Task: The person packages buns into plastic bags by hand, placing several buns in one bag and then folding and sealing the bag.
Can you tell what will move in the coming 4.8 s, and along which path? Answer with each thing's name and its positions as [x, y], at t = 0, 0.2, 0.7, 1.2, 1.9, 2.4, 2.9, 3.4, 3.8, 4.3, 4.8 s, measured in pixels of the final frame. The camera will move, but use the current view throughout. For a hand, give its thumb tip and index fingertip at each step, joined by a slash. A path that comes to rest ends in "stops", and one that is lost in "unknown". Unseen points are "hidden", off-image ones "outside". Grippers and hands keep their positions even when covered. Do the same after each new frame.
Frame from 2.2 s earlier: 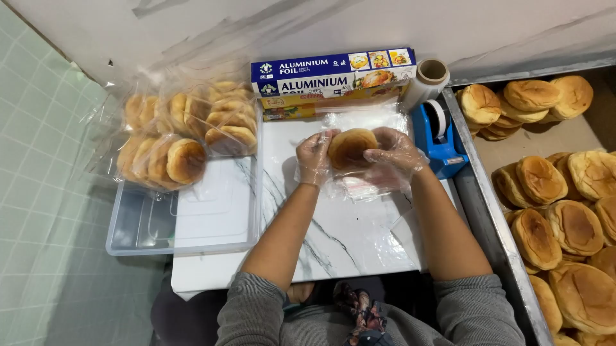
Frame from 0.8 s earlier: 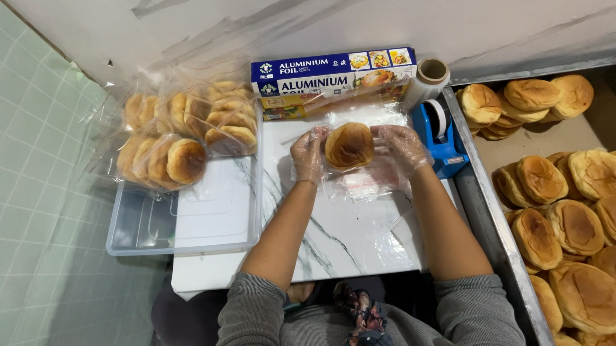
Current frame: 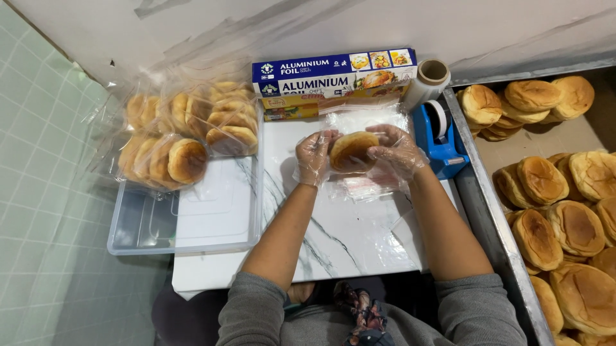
bun in clear plastic bag: [354, 152] [355, 151] [365, 144] [361, 141] [359, 139] [359, 145] [359, 149] [356, 143] [342, 129] [352, 142] [362, 152]
left hand: [330, 130]/[337, 132] [330, 129]/[337, 129] [360, 151]/[346, 122] [355, 149]/[348, 126] [347, 141]/[347, 137] [349, 145]/[340, 127] [340, 136]/[338, 131] [330, 127]/[332, 132] [310, 122]/[313, 127] [325, 126]/[328, 132] [341, 134]/[339, 139]
right hand: [365, 151]/[366, 126] [367, 150]/[368, 124] [376, 142]/[382, 119] [375, 145]/[378, 122] [370, 148]/[374, 131] [371, 147]/[374, 136] [375, 142]/[376, 132] [379, 132]/[376, 123] [380, 130]/[386, 132] [380, 129]/[372, 131] [370, 139]/[372, 123]

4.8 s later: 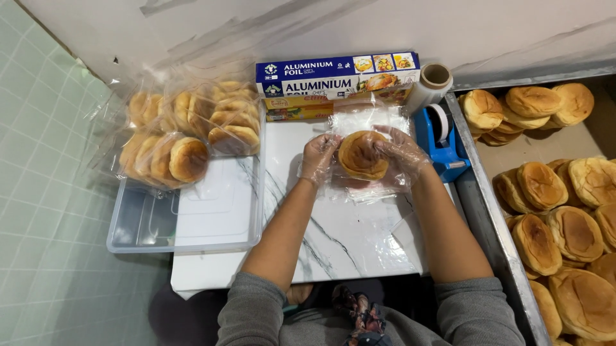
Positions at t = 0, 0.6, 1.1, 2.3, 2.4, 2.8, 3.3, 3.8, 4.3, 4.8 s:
bun in clear plastic bag: [364, 155] [376, 135] [376, 132] [363, 152] [364, 154] [347, 157] [181, 167] [180, 151] [195, 163] [198, 165]
left hand: [343, 136]/[341, 142] [341, 141]/[338, 139] [343, 142]/[338, 140] [359, 156]/[351, 129] [360, 157]/[353, 133] [346, 170]/[331, 144] [182, 179]/[159, 182] [189, 153]/[165, 153] [204, 188]/[186, 196] [221, 203]/[213, 196]
right hand: [372, 143]/[374, 126] [389, 124]/[397, 112] [389, 128]/[401, 110] [372, 151]/[376, 115] [372, 152]/[376, 115] [414, 122]/[401, 109] [399, 129]/[392, 115] [401, 129]/[392, 115] [398, 131]/[389, 120] [398, 132]/[389, 121]

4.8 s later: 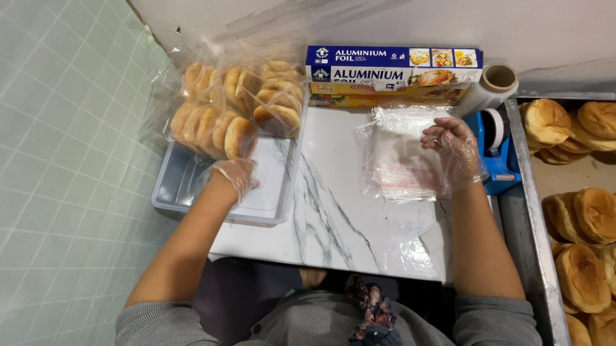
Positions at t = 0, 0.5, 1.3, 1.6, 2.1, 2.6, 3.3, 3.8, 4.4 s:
bun in clear plastic bag: [240, 138] [239, 126] stops
left hand: [256, 178]/[249, 170] [267, 150]/[252, 127] [293, 145]/[296, 119] [273, 175]/[268, 156] [268, 158]/[256, 131] [262, 169]/[254, 168] [265, 173]/[262, 167] [306, 165]/[306, 151] [395, 166]/[395, 132]
right hand: [447, 133]/[439, 120] [444, 134]/[436, 122] [441, 136]/[433, 124] [439, 135]/[432, 123] [436, 137]/[429, 125] [438, 136]/[431, 125] [441, 131]/[438, 122] [440, 131]/[442, 125] [404, 167]/[405, 153]

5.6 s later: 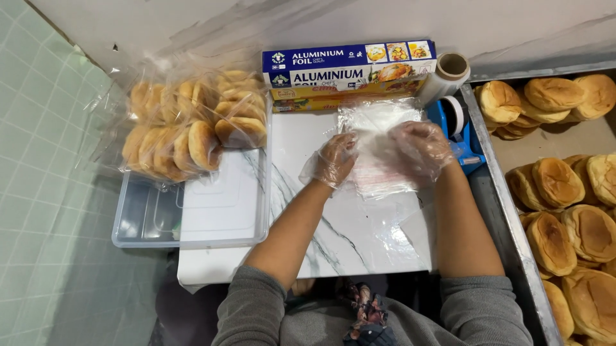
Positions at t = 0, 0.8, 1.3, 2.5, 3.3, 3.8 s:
clear plastic bag: [381, 149] [376, 141] [381, 138] [384, 135] [367, 125] [367, 129]
left hand: [356, 157]/[355, 138] [365, 147]/[349, 120] [365, 148]/[356, 130] [356, 144]/[350, 143] [343, 132]/[339, 140] [343, 132]/[338, 137]
right hand: [398, 137]/[394, 135] [367, 147]/[366, 139] [374, 150]/[372, 145] [372, 148]/[372, 155] [384, 142]/[385, 156] [363, 143]/[358, 141]

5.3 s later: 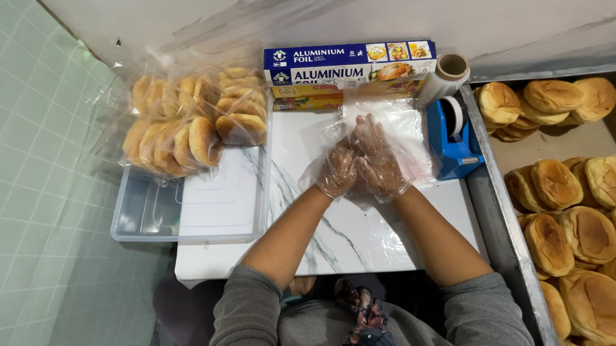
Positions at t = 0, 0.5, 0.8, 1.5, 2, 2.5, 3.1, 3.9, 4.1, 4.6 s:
clear plastic bag: [373, 130] [383, 128] [375, 131] [389, 142] [358, 152] [356, 153] [352, 155] [354, 155] [352, 151] [348, 149]
left hand: [359, 142]/[352, 136] [360, 153]/[360, 140] [362, 159]/[362, 159] [368, 168]/[375, 145] [315, 130]/[343, 113] [312, 130]/[342, 127] [300, 132]/[328, 128] [290, 137]/[309, 132] [286, 138]/[308, 132] [285, 140]/[307, 135]
right hand: [357, 156]/[349, 138] [363, 152]/[362, 126] [356, 152]/[350, 127] [380, 141]/[392, 106] [342, 159]/[338, 134] [344, 163]/[333, 144] [349, 160]/[345, 129] [361, 157]/[356, 144] [390, 155]/[384, 145] outside

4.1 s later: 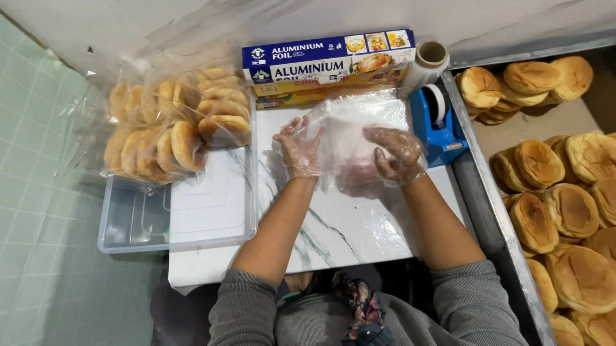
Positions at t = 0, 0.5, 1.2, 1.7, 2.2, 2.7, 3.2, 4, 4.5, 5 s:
clear plastic bag: [337, 146] [332, 144] [336, 142] [335, 141] [334, 143] [331, 144] [330, 144] [338, 138] [330, 127] [326, 124]
round golden bun: [539, 163] [537, 164] [536, 164] [556, 158] [515, 91] [445, 151] [428, 150] [383, 145] [336, 124] [331, 118]
left hand: [269, 137]/[291, 130] [268, 140]/[290, 133] [272, 136]/[296, 132] [273, 137]/[295, 132] [268, 140]/[291, 134] [266, 141]/[286, 138] [263, 144]/[283, 139] [256, 144]/[277, 133] [276, 128]/[274, 112] [296, 131]/[291, 111]
right hand: [372, 147]/[366, 137] outside [537, 167]/[526, 136] [553, 151]/[567, 131] [524, 94]/[547, 84] [474, 151]/[472, 159] [456, 153]/[454, 149] [395, 147]/[395, 143] [344, 128]/[350, 125] [335, 135]/[341, 121]

